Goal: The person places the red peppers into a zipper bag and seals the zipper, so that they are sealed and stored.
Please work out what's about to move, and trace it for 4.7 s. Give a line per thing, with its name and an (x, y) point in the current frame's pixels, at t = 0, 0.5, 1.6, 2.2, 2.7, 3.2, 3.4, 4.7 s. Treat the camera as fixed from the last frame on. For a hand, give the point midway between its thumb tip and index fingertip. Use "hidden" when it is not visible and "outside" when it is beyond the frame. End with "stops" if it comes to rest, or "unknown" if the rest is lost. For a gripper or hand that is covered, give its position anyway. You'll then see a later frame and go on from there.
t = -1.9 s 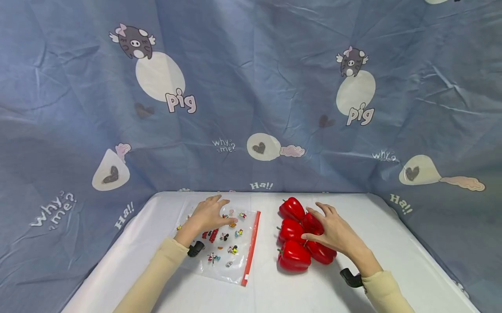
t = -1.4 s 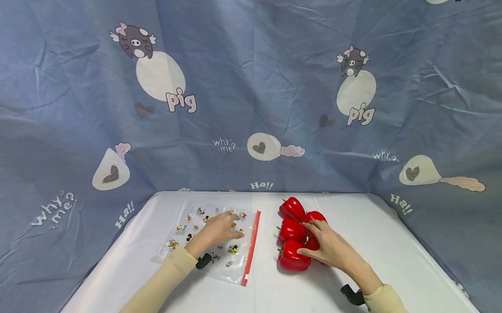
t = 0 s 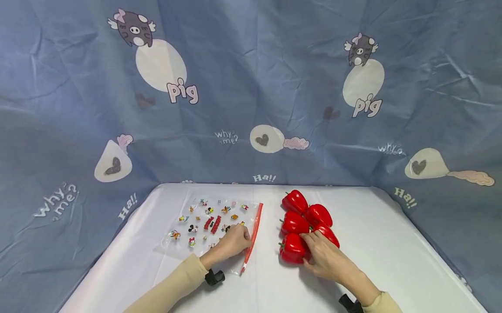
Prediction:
red bell pepper: (295, 249) (293, 250) (287, 248) (278, 233) (269, 228) (265, 233) (265, 234) (259, 234)
left hand: (244, 243) (244, 239) (242, 237) stops
right hand: (298, 247) (294, 249) (287, 249) (280, 234) (271, 230) (266, 234) (266, 236) (261, 235)

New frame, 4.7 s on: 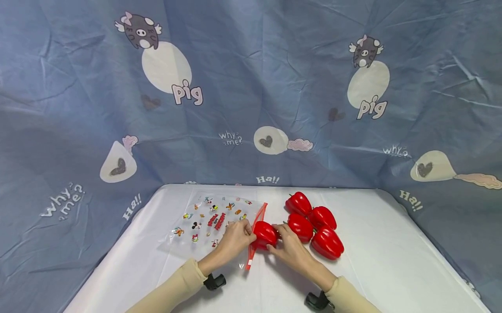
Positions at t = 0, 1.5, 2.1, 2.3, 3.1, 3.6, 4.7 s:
red bell pepper: (263, 236) (255, 234) (250, 234) (249, 234) (239, 231) stops
right hand: (264, 236) (253, 234) (249, 236) (247, 238) (245, 239) (249, 237) (267, 241)

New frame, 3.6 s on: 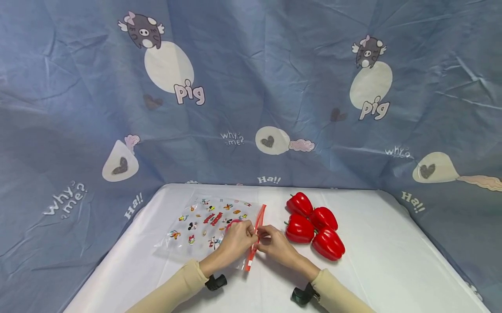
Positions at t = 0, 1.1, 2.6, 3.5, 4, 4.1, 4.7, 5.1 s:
right hand: (250, 237) (268, 241) (305, 236) (329, 238) (329, 242) stops

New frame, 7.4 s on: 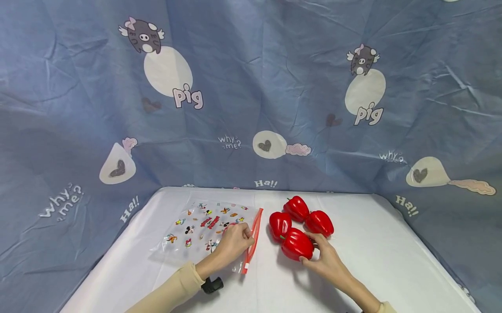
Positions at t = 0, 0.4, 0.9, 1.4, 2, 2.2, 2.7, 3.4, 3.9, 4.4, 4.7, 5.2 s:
red bell pepper: (235, 234) (235, 234) (235, 234) (235, 234) (236, 234) (236, 234) (236, 234) (232, 233) (229, 233) (225, 233) (223, 233) (221, 232)
red bell pepper: (297, 244) (290, 243) (285, 241) (280, 242) (271, 242) (269, 242) (266, 242) (262, 243) (260, 242) (257, 242) stops
right hand: (297, 245) (288, 244) (284, 241) (279, 242) (270, 242) (268, 243) (265, 243) (260, 242) (258, 242) (257, 242) (255, 242) (253, 242)

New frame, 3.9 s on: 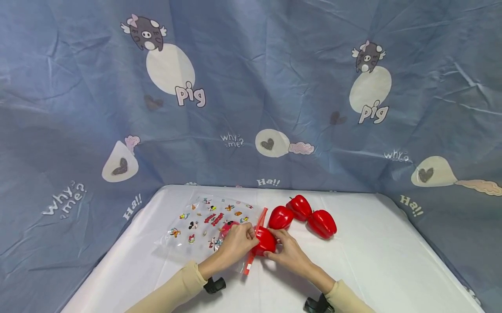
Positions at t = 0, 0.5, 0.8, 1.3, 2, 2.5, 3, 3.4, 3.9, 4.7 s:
red bell pepper: (231, 232) (227, 232) (226, 232) (223, 231) (219, 231) stops
red bell pepper: (262, 241) (259, 241) (258, 240) (256, 240) (250, 237) (246, 234) (244, 233) stops
right hand: (260, 241) (260, 241) (258, 241) (256, 241) (250, 241) (246, 242) (246, 242) (246, 241) (258, 243) (280, 237)

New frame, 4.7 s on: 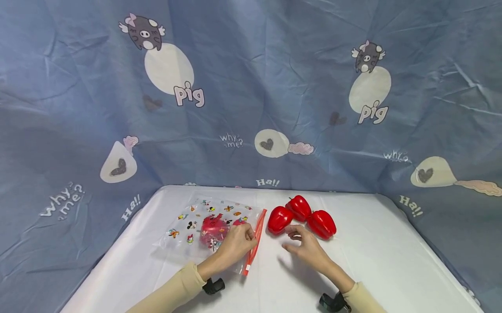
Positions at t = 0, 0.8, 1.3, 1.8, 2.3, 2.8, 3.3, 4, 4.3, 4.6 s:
right hand: (279, 237) (296, 224) (312, 213) (318, 213) (321, 215) (322, 219) (323, 225) (324, 223) (324, 222) (323, 219)

